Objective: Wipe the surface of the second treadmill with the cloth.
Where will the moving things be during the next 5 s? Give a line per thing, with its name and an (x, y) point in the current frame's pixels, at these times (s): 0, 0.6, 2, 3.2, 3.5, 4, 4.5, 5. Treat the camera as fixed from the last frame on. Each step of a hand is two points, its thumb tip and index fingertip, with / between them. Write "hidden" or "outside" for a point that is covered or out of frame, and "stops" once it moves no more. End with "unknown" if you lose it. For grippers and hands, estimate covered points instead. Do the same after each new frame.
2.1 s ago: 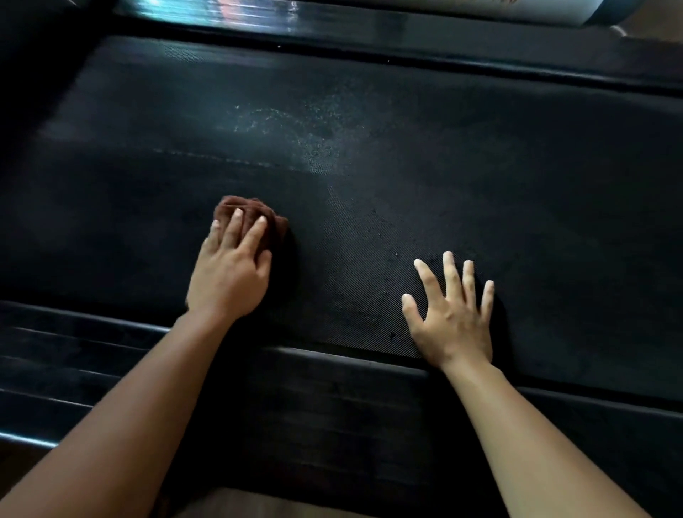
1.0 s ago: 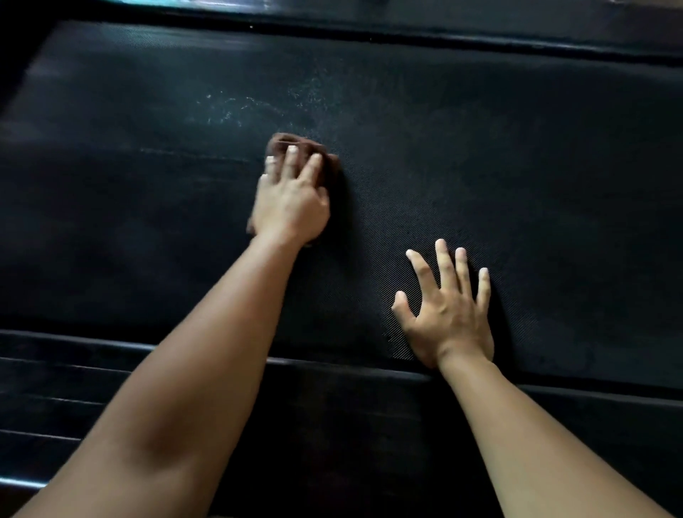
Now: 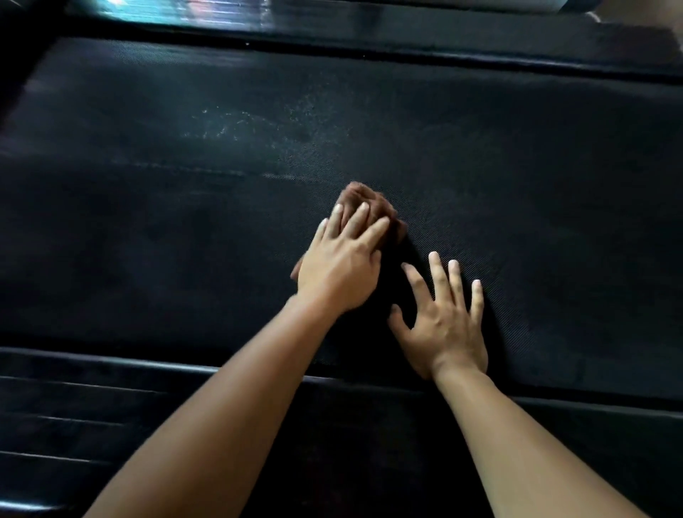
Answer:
brown cloth: (361, 218) (284, 186) (218, 248) (439, 270) (381, 281) (445, 254) (314, 238) (490, 263)
left hand: (374, 254)/(383, 218) (307, 206)/(299, 172) (245, 272)/(232, 236) (457, 310)/(461, 263) (397, 327)/(395, 278) (461, 292)/(463, 249) (334, 267)/(328, 227) (501, 305)/(517, 268)
right hand: (396, 307)/(407, 263) (394, 307)/(407, 263) (395, 307)/(407, 263) (512, 378)/(520, 329) (514, 379)/(521, 328) stops

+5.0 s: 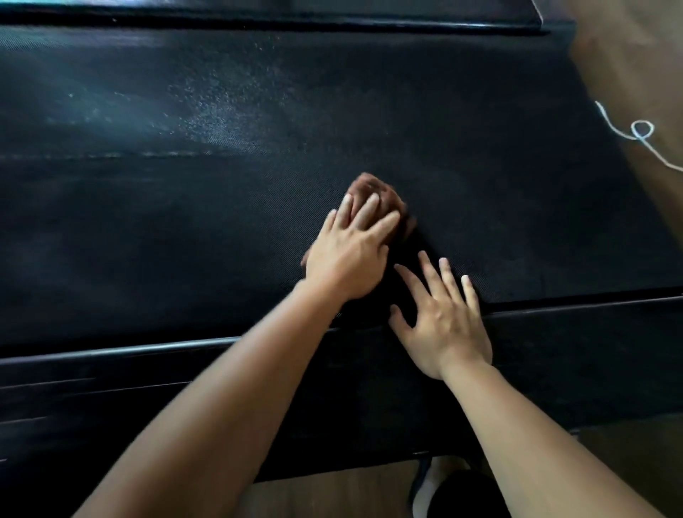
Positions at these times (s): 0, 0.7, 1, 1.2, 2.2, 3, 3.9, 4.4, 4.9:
brown cloth: (370, 209) (292, 152) (333, 222) (229, 218) (223, 230) (398, 236) (425, 229) (334, 164) (433, 227)
left hand: (383, 246)/(395, 211) (313, 175)/(311, 144) (344, 261)/(354, 227) (249, 254)/(247, 218) (245, 266)/(239, 228) (410, 276)/(415, 235) (437, 268)/(436, 232) (355, 184)/(343, 153) (443, 270)/(440, 237)
right hand: (395, 306)/(401, 262) (394, 306)/(400, 262) (395, 306)/(399, 264) (394, 306)/(399, 264) (395, 307)/(399, 265) (516, 295)/(517, 260) (516, 298)/(515, 261) stops

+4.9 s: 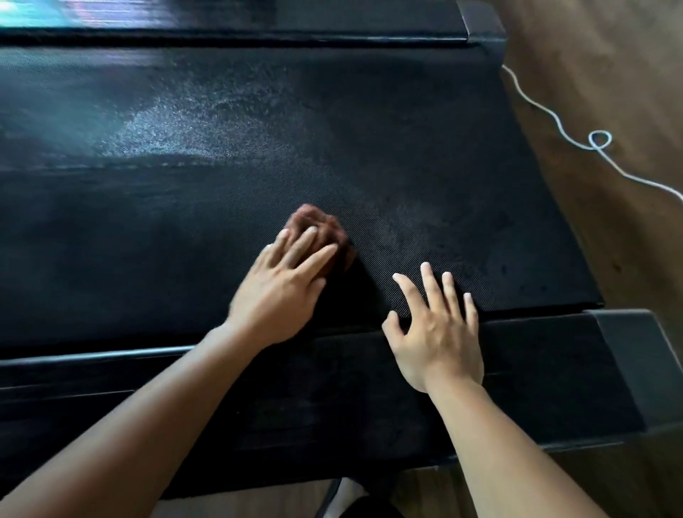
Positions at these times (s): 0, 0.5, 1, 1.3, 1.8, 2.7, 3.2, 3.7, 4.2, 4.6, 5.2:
brown cloth: (313, 239) (244, 172) (305, 244) (213, 198) (364, 216) (357, 216) (225, 225) (327, 230) (279, 244) (223, 222) (99, 182)
left hand: (318, 284)/(326, 250) (268, 190)/(257, 160) (313, 287)/(320, 250) (232, 221)/(225, 185) (375, 252)/(383, 217) (369, 253)/(377, 217) (243, 256)/(236, 217) (342, 268)/(350, 229) (278, 275)/(294, 246) (224, 254)/(234, 220) (106, 208)/(112, 174)
right hand: (394, 314)/(399, 274) (392, 314)/(400, 274) (392, 315)/(400, 276) (394, 314)/(399, 274) (391, 313)/(401, 274) (390, 312)/(402, 273) (392, 312)/(399, 274) (391, 313)/(400, 273) (394, 313)/(401, 275) (366, 289)/(374, 268) (223, 228)/(232, 209)

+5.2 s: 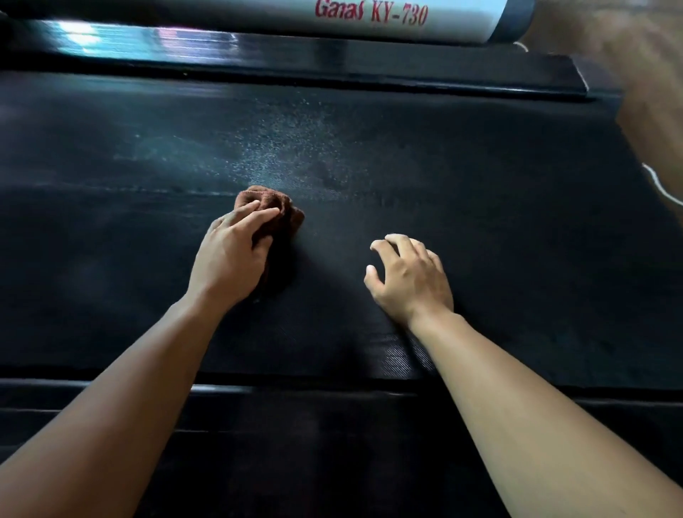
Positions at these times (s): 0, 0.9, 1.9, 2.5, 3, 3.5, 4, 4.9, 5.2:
brown cloth: (265, 216) (110, 162) (140, 166) (253, 141) (121, 127) (259, 107) (173, 107) (181, 119) (248, 124)
left hand: (266, 240)/(275, 208) (125, 175)/(118, 153) (152, 183)/(150, 157) (265, 156)/(276, 134) (138, 141)/(133, 117) (268, 120)/(277, 103) (185, 121)/(185, 97) (195, 138)/(195, 113) (261, 142)/(267, 119)
right hand: (371, 268)/(375, 250) (288, 199)/(297, 174) stops

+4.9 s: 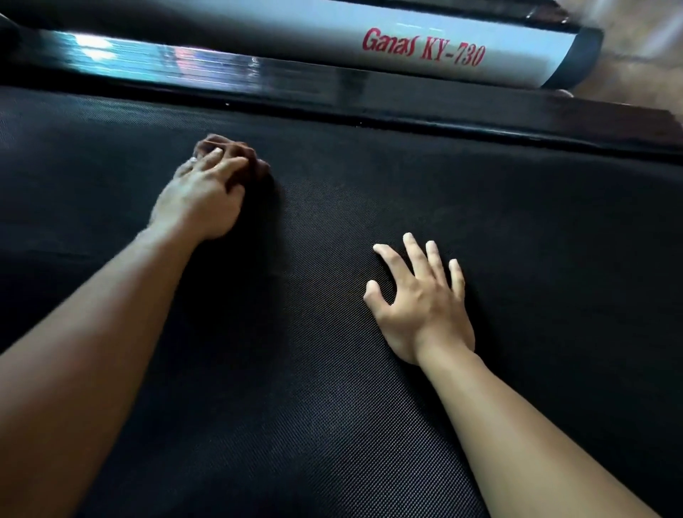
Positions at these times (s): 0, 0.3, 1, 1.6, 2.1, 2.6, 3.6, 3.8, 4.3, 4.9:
brown cloth: (226, 163) (313, 175) (216, 187) (253, 231) (368, 209) (464, 279) (446, 252) (344, 205) (467, 181) (338, 158)
left hand: (242, 188)/(244, 156) (329, 198)/(338, 169) (236, 210)/(234, 176) (259, 263)/(266, 220) (390, 226)/(385, 189) (484, 320)/(476, 275) (458, 286)/(458, 245) (358, 229)/(355, 190) (480, 204)/(489, 187) (352, 174)/(349, 143)
right hand: (371, 282)/(379, 243) (371, 281)/(379, 244) (372, 282)/(381, 243) (371, 283)/(381, 245) (483, 291)/(482, 257) (548, 298)/(547, 264) stops

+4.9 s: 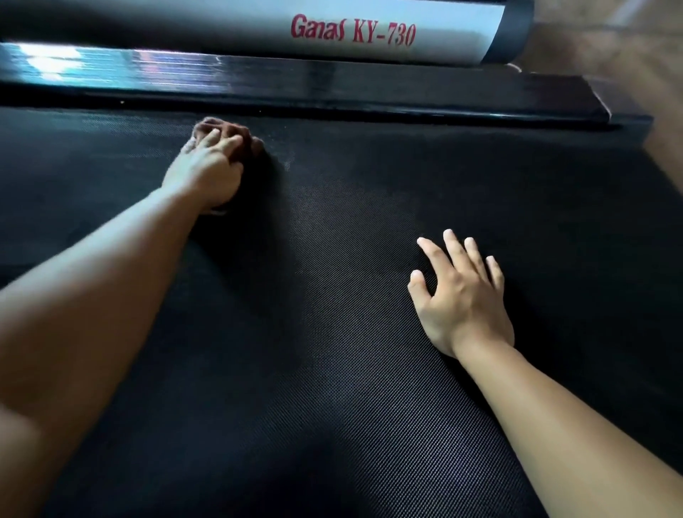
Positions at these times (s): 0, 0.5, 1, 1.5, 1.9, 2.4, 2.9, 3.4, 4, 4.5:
brown cloth: (222, 147) (376, 167) (198, 157) (366, 153) (302, 223) (305, 169) (235, 230) (352, 217) (242, 225) (333, 305)
left hand: (238, 163)/(236, 132) (388, 194)/(398, 179) (215, 180)/(212, 148) (373, 178)/(382, 169) (302, 263)/(313, 225) (322, 191)/(323, 158) (244, 266)/(248, 227) (367, 248)/(372, 211) (264, 251)/(257, 209) (346, 357)/(347, 300)
right hand: (416, 273)/(423, 238) (415, 272)/(423, 237) (416, 273)/(422, 239) (416, 273)/(423, 238) (416, 273)/(423, 238) (417, 271)/(423, 238) (416, 271)/(424, 238) (419, 273)/(425, 237) (417, 271)/(426, 239) (436, 282)/(433, 258)

